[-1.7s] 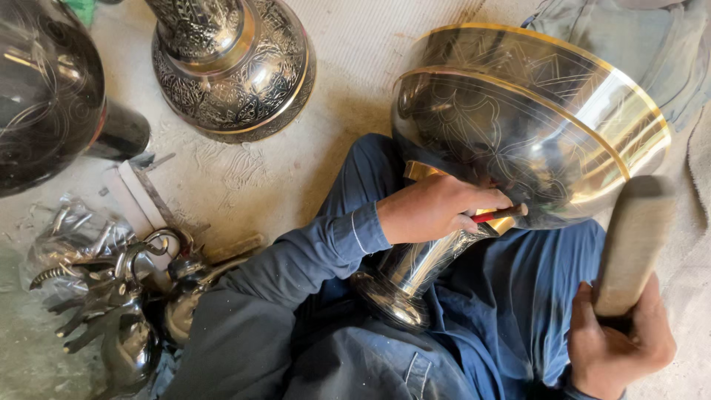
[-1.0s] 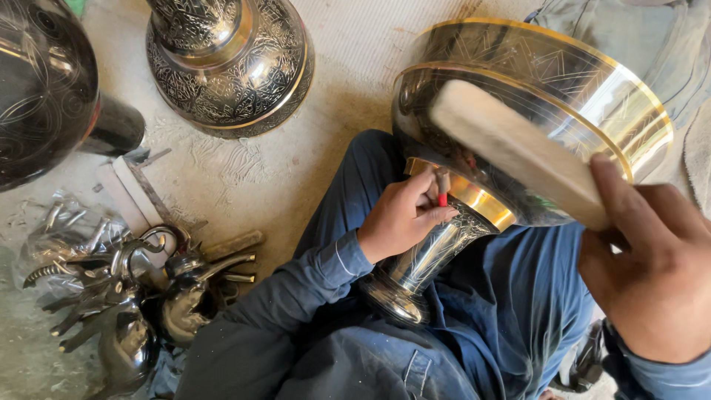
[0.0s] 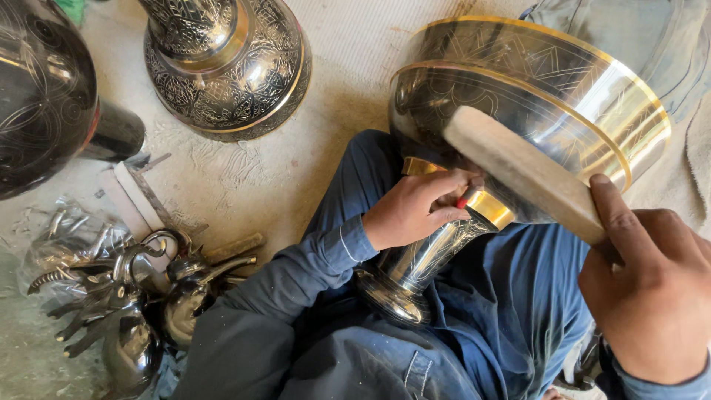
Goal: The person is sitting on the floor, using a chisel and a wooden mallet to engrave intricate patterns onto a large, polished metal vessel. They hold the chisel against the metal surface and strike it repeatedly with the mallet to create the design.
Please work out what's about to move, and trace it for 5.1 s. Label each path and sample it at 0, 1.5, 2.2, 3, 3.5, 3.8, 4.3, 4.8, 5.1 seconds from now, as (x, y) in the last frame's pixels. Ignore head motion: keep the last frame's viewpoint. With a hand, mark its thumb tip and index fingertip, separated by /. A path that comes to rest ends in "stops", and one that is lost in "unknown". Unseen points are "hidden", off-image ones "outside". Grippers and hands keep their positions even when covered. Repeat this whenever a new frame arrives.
small chisel with red band: (465, 198) (471, 193) (486, 214) (472, 201) (427, 195) (416, 200) (441, 200) (488, 221) (484, 218)
wooden stick mallet: (533, 178) (588, 186) (583, 238) (589, 200) (472, 151) (457, 166) (489, 176) (592, 248) (585, 257)
left hand: (464, 216)/(470, 183) (469, 216)/(477, 174) (468, 235)/(500, 200) (460, 219)/(475, 187) (442, 208)/(430, 190) (434, 212)/(415, 199) (447, 221)/(440, 201) (468, 240)/(498, 211) (472, 235)/(503, 204)
right hand: (610, 243)/(600, 190) (612, 255)/(630, 208) (586, 281)/(614, 256) (599, 254)/(614, 211) (563, 185)/(524, 134) (540, 182)/(494, 135) (584, 217)/(551, 159) (590, 292)/(619, 266) (567, 298)/(598, 273)

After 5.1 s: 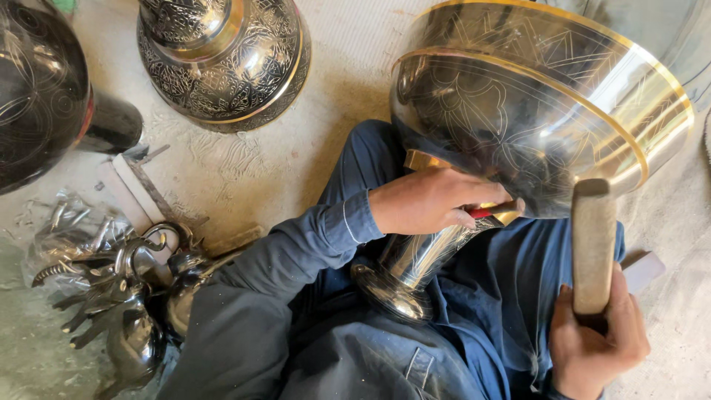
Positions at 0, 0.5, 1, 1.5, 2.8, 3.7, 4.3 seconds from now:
small chisel with red band: (489, 211) (499, 208) (494, 211) (447, 184) (480, 229) (469, 199) (441, 183)
wooden stick mallet: (593, 250) (625, 245) (561, 226) (591, 180) (603, 271) (543, 210) (499, 122)
left hand: (476, 228)/(509, 197) (477, 231)/(511, 199) (475, 231)/(506, 204) (454, 207)/(448, 177) (456, 247)/(495, 226) (461, 221)/(482, 180) (446, 204)/(445, 181)
right hand: (572, 292)/(606, 267) (585, 290)/(622, 268) (577, 287)/(604, 252) (591, 239)/(624, 198) (573, 285)/(595, 278) (603, 274)/(604, 228) (585, 174)/(554, 121)

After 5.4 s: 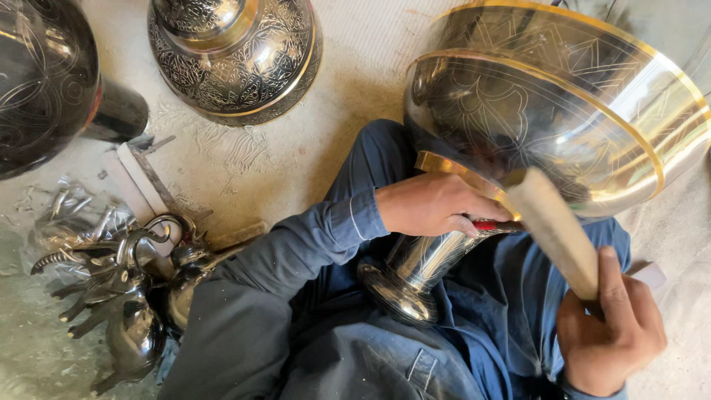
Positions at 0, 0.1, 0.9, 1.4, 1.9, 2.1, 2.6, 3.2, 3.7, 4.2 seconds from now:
small chisel with red band: (492, 227) (494, 227) (484, 196) (395, 163) (383, 190) (398, 183) (446, 174) (452, 194) (468, 200) (483, 207)
wooden stick mallet: (555, 236) (588, 251) (605, 219) (605, 231) (625, 208) (633, 209) (655, 205) (464, 162) (437, 215) (543, 207)
left hand: (475, 243)/(514, 217) (472, 244)/(508, 217) (473, 219)/(495, 179) (410, 171)/(402, 149) (400, 194)/(393, 183) (414, 190)/(408, 177) (468, 190)/(449, 174) (474, 206)/(456, 197) (466, 222)/(459, 200) (488, 221)/(486, 204)
right hand: (593, 288)/(614, 259) (587, 290)/(615, 265) (612, 280)/(640, 239) (554, 263)/(586, 250) (565, 256)/(613, 253) (572, 258)/(617, 259) (585, 263)/(609, 241) (568, 193)/(516, 150) (534, 243)/(484, 192) (648, 260)/(626, 221)

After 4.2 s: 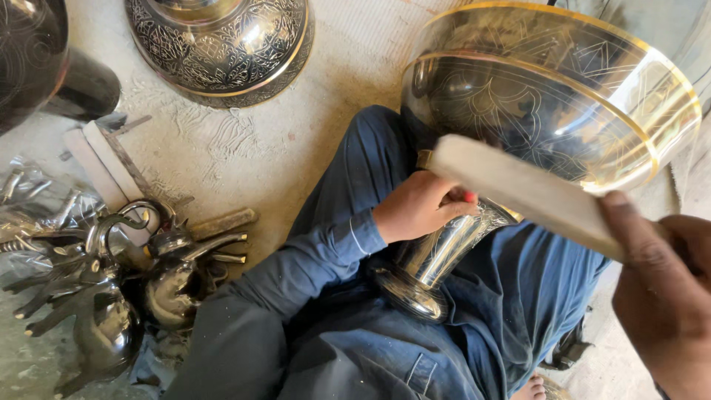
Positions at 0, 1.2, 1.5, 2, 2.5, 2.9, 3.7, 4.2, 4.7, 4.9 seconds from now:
small chisel with red band: (470, 198) (503, 204) (479, 191) (472, 193) (486, 189) (510, 206) (503, 190) (454, 190) stops
wooden stick mallet: (530, 197) (625, 209) (560, 182) (541, 166) (568, 175) (579, 185) (622, 174) (502, 172) (470, 193) (457, 199)
left hand: (474, 211)/(472, 195) (482, 221)/(508, 194) (475, 212)/(480, 176) (476, 211)/(472, 184) (479, 214)/(490, 173) (496, 219)/(531, 192) (495, 209)/(514, 170) (471, 201)/(453, 193) (455, 207)/(447, 195) (452, 207)/(453, 193)
right hand: (624, 245)/(607, 209) (610, 270)/(641, 233) (619, 238)/(634, 195) (612, 224)/(607, 168) (620, 247)/(633, 197) (621, 256)/(637, 209) (643, 247)/(665, 203) (598, 206)/(556, 159) (563, 233)/(520, 179) (559, 227)/(516, 180)

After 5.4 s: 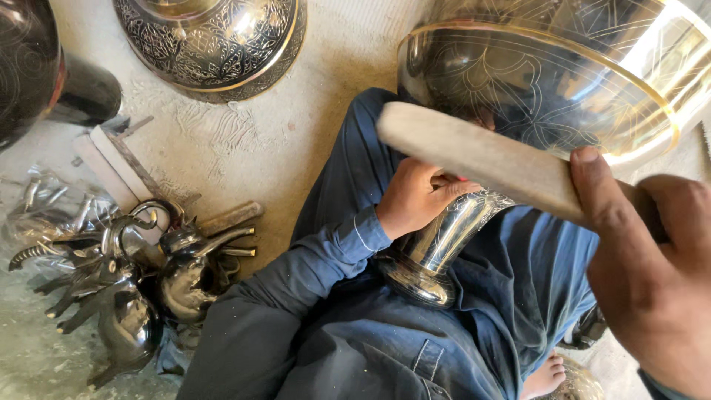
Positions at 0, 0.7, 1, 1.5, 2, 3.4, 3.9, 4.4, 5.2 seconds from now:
small chisel with red band: (461, 179) (523, 190) (514, 180) (525, 188) (466, 153) (505, 173) (520, 199) (533, 196) (461, 160)
wooden stick mallet: (494, 161) (608, 209) (635, 236) (642, 251) (627, 222) (589, 168) (613, 217) (685, 239) (517, 118)
left hand: (479, 189)/(468, 175) (505, 200)/(530, 181) (497, 194)/(538, 171) (495, 198)/(537, 183) (475, 169)/(473, 145) (500, 195)/(509, 171) (508, 203)/(566, 193) (514, 210)/(548, 188) (480, 179)/(460, 168)
right hand: (617, 207)/(586, 158) (612, 278)/(644, 244) (588, 279)/(639, 262) (582, 282)/(616, 269) (587, 266)/(641, 246) (669, 212)/(670, 167) (652, 269)/(704, 255) (638, 261)/(665, 247) (621, 125)/(583, 84)

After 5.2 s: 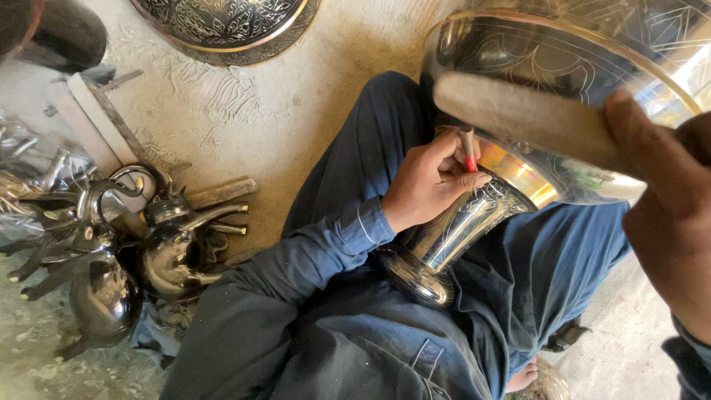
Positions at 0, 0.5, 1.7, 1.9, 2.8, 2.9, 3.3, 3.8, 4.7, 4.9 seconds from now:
small chisel with red band: (469, 158) (453, 173) (497, 164) (480, 163) (456, 172) (465, 173) (517, 172) (526, 184) (494, 159) (496, 155)
wooden stick mallet: (539, 122) (464, 137) (580, 124) (551, 111) (485, 150) (517, 163) (625, 158) (654, 208) (582, 131) (590, 116)
left hand: (486, 180)/(467, 166) (473, 186)/(455, 175) (500, 191)/(501, 157) (491, 187)/(478, 168) (473, 186)/(460, 172) (481, 186)/(470, 178) (509, 194)/(548, 164) (501, 200)/(547, 178) (501, 182)/(501, 157) (501, 182)/(491, 161)
right hand: (644, 142)/(615, 96) (596, 173)/(543, 109) (669, 201)/(651, 164) (629, 175)/(619, 140) (611, 197)/(572, 140) (627, 215)/(591, 150) (680, 238)/(685, 211) (661, 260)/(669, 250) (663, 223)/(672, 214) (661, 214)/(672, 204)

